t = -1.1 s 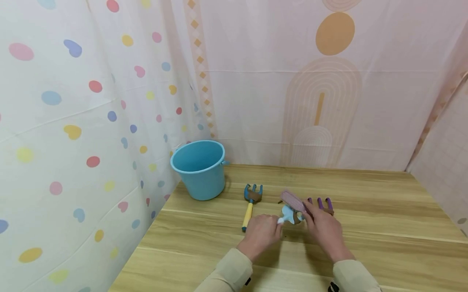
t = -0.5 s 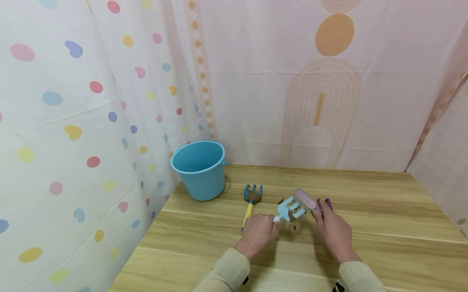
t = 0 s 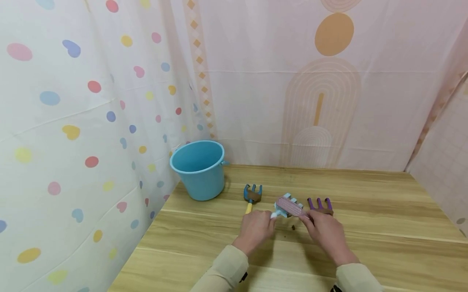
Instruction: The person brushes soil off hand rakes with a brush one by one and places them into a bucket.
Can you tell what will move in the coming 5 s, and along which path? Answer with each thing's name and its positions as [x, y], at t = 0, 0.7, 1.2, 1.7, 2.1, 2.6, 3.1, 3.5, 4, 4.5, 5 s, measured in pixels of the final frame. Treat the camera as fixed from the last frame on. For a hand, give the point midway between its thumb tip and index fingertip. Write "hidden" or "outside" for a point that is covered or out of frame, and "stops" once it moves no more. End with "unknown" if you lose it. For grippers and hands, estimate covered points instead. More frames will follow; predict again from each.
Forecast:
pink scrub brush: [292, 208] [301, 204] [292, 208] [296, 207] [299, 205] [301, 203] [294, 210] [295, 209] [296, 207] [298, 205] [301, 202]

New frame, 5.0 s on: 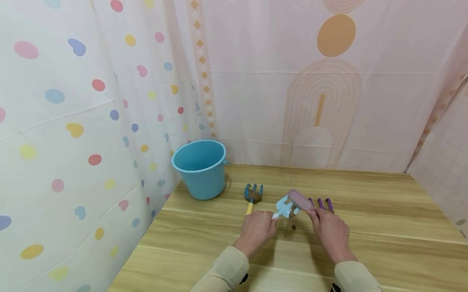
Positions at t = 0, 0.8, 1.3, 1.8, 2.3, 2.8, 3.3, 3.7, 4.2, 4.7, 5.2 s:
pink scrub brush: [302, 202] [295, 205] [302, 205] [310, 201] [294, 209] [300, 205] [304, 204] [292, 211] [295, 208] [300, 206] [308, 201]
right hand: [298, 213] [293, 215] [298, 216] [304, 213] [290, 218] [296, 215] [297, 214] [289, 217] [292, 216] [296, 216] [303, 211]

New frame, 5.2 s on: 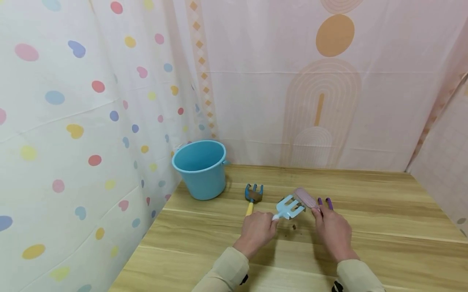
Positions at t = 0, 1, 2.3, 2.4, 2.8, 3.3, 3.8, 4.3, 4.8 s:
light blue hand rake: [282, 212] [278, 210] [280, 209] [280, 209] [282, 209] [281, 208] [287, 214] [280, 208] [279, 203]
pink scrub brush: [308, 200] [291, 210] [294, 207] [294, 207] [304, 203] [306, 200] [302, 203] [305, 199] [296, 200]
left hand: [263, 222] [260, 219] [261, 219] [261, 219] [263, 221] [262, 219] [265, 224] [262, 219] [261, 211]
right hand: [303, 211] [288, 216] [291, 217] [292, 217] [300, 215] [301, 209] [297, 212] [300, 209] [293, 214]

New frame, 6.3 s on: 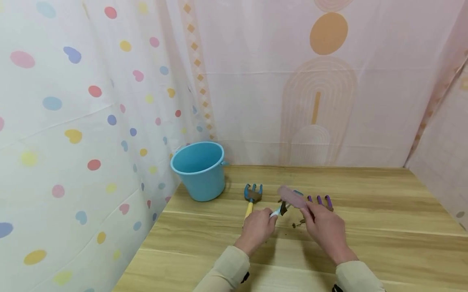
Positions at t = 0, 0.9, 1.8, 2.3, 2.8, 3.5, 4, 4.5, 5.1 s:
pink scrub brush: [294, 199] [299, 200] [293, 205] [298, 202] [302, 199] [299, 205] [301, 201] [294, 209] [296, 208]

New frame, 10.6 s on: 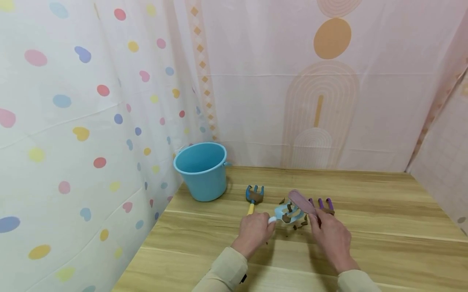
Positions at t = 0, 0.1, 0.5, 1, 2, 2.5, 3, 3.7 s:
pink scrub brush: [303, 204] [301, 204] [296, 215] [304, 211] [296, 214] [301, 210] [294, 215] [301, 211]
right hand: [299, 212] [297, 213] [293, 223] [300, 219] [293, 221] [297, 216] [292, 220] [298, 217]

